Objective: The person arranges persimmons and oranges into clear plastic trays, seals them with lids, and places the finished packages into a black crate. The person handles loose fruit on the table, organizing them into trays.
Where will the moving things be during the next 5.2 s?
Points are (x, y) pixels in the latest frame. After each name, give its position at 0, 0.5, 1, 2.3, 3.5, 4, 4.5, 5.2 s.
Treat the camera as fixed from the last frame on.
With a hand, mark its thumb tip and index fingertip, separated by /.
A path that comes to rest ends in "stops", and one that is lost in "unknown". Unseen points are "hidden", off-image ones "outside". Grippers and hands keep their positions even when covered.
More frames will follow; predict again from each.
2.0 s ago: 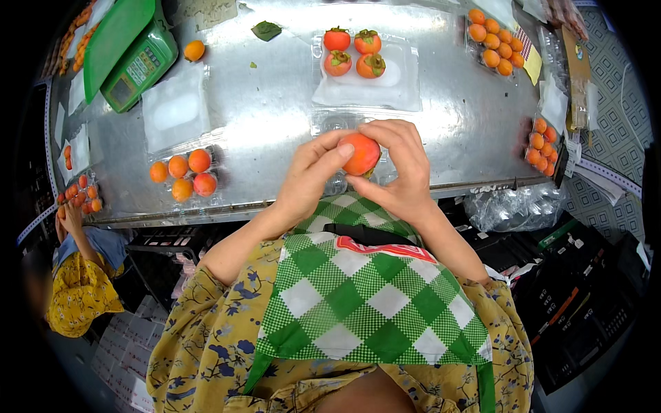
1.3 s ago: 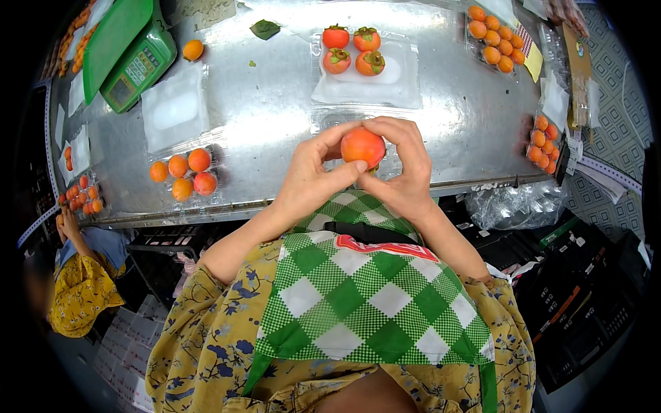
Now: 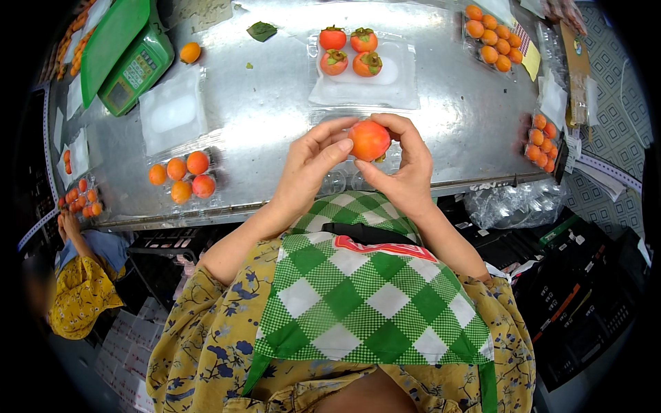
orange-red persimmon: (369, 140) (441, 111) (559, 141) (535, 134) (537, 136) (537, 136) (537, 136) hidden
clear plastic clamshell tray of persimmons with labeled lid: (545, 127) (545, 127) (545, 127) (519, 128) (522, 133) (529, 134) (529, 134) (529, 140)
left hand: (346, 143)/(356, 122) (336, 145)/(339, 121) (317, 134)/(323, 118) (440, 148)/(440, 130) (521, 121)/(511, 83) (522, 94)/(511, 94) (519, 95)/(511, 95) (502, 145)/(527, 131)
right hand: (360, 161)/(375, 121) (456, 119)/(439, 100) (555, 134)/(559, 135) (541, 113)/(542, 116) (548, 109)/(545, 117) (547, 112)/(548, 119) (548, 113)/(549, 112) (549, 148)/(553, 133)

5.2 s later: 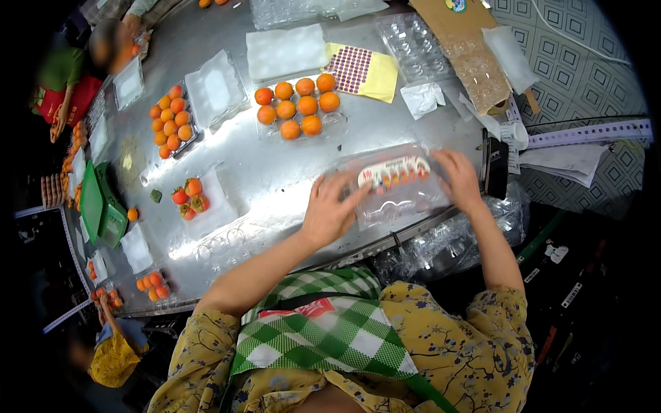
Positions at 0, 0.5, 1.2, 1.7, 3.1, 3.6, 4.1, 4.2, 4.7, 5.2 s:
clear plastic clamshell tray of persimmons with labeled lid: (393, 186) (392, 186) (389, 186) (389, 188) (383, 188) (389, 187) (400, 172) (408, 150) outside outside
left hand: (349, 213)/(368, 185) (349, 220)/(354, 200) (351, 206)/(351, 211) (351, 207)/(350, 212) (355, 220)/(353, 223) (367, 225)/(364, 228) (322, 201)/(319, 185) (318, 200)/(316, 180) (320, 207)/(318, 184) (322, 207)/(319, 183)
right hand: (446, 173)/(436, 154) (429, 187)/(427, 183) (425, 187)/(430, 194) (427, 188)/(430, 193) (385, 220)/(385, 224) (395, 210)/(382, 203) (416, 202)/(408, 180) (431, 188)/(421, 160) outside outside

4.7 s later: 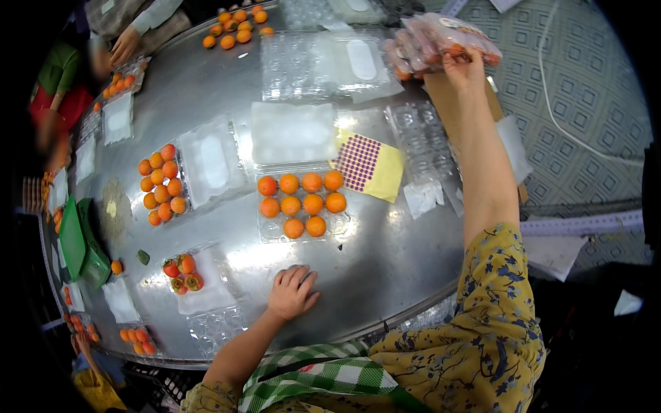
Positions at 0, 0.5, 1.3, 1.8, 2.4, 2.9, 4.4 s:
clear plastic clamshell tray of persimmons with labeled lid: (456, 39) (449, 27) (443, 39) (443, 39) (443, 39) (443, 39) hidden
orange persimmon with green calyx: (193, 282) (193, 282) (193, 282) (193, 282) (193, 282) (204, 284) (191, 360)
left hand: (315, 294)/(314, 275) (317, 295)/(316, 275) outside outside (226, 357)/(223, 343) (215, 352)/(214, 343) (206, 366)/(195, 344)
right hand: (468, 48)/(461, 45) (453, 37)/(451, 39) (285, 289)/(289, 283) (265, 321)/(268, 306) (265, 333)/(269, 319) (208, 289)/(216, 270) (204, 349)/(201, 349)

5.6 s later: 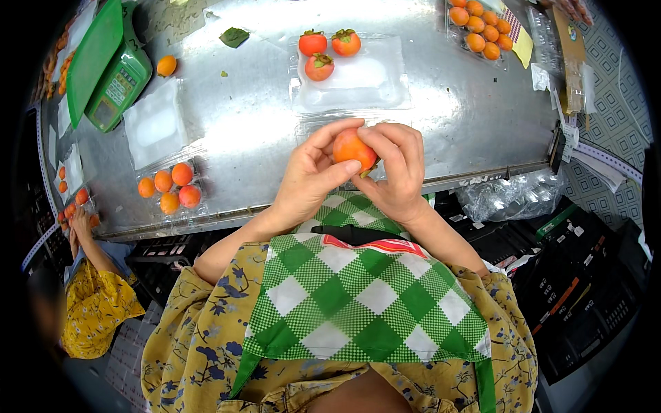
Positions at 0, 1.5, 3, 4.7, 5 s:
orange persimmon with green calyx: (355, 151) (361, 164) (352, 133) hidden (358, 132)
pinkish-orange persimmon with green calyx: (319, 67) (319, 67) (320, 64) (373, 155) (391, 147)
left hand: (356, 164)/(358, 122) (335, 146)/(348, 125) (324, 78)/(318, 49) (360, 177)/(352, 112) (359, 179)/(327, 98)
right hand: (356, 164)/(365, 133) (365, 175)/(362, 134) (358, 147)/(353, 118) (406, 143)/(361, 143) (384, 159)/(392, 129)

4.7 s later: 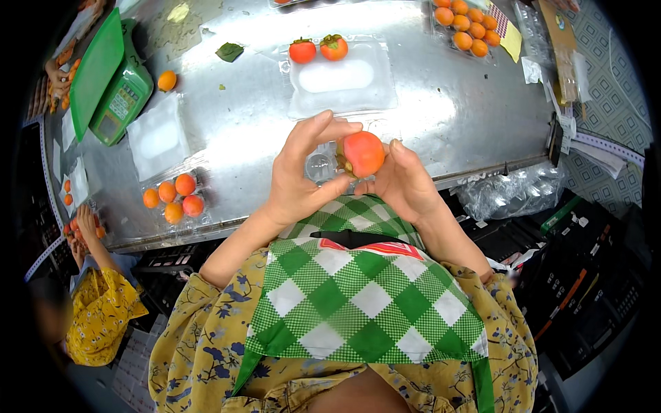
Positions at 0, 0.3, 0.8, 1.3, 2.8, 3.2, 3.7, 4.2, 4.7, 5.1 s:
pinkish-orange persimmon with green calyx: (362, 154) (381, 146) (401, 136) (381, 133) hidden (376, 131) stops
deep red persimmon: (303, 51) (303, 51) (303, 51) (303, 51) (372, 132) (361, 143) (363, 152) (359, 150) (335, 137) (333, 143)
left hand: (353, 178)/(338, 114) (353, 180)/(315, 103) (325, 147)/(294, 97) (301, 101)/(285, 68) (348, 149)/(335, 99) (361, 171)/(351, 121) (354, 170)/(353, 134) (354, 170)/(351, 135) (338, 160)/(324, 116) (326, 151)/(325, 119)
right hand: (394, 141)/(352, 145) (375, 159)/(381, 129) (393, 151)/(406, 123) (383, 147)/(385, 120) (372, 152)/(369, 118) (372, 163)/(353, 124) (365, 164)/(351, 122) (370, 159)/(351, 125) (350, 77)/(365, 52) (323, 55)/(343, 31)

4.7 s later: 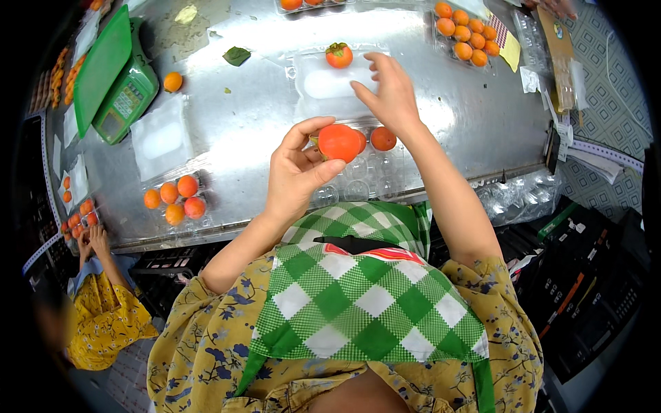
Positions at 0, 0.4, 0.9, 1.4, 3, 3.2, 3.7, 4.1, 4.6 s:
deep red persimmon: (338, 144) (335, 149) (312, 168) (323, 189) (315, 176) (306, 170) (313, 190) (307, 190) (264, 150)
light orange persimmon with green calyx: (339, 56) (335, 56) (354, 124) (347, 162) (359, 152) (364, 149) (332, 156) (351, 139) (343, 140)
left hand: (342, 164)/(329, 122) (331, 156)/(329, 125) (328, 155)/(328, 134) (335, 168)/(350, 149) (347, 186)/(341, 132) (339, 186)/(336, 129) (310, 140)/(340, 149) (291, 142)/(326, 156) (232, 139)/(262, 118)
right hand: (353, 85)/(368, 61) (327, 63)/(346, 40) (374, 97)/(335, 106) (375, 136)/(352, 129) (372, 139)/(352, 137) (385, 119)/(352, 145) (368, 146)/(359, 146) (349, 163)/(351, 119) (349, 158)/(349, 124)

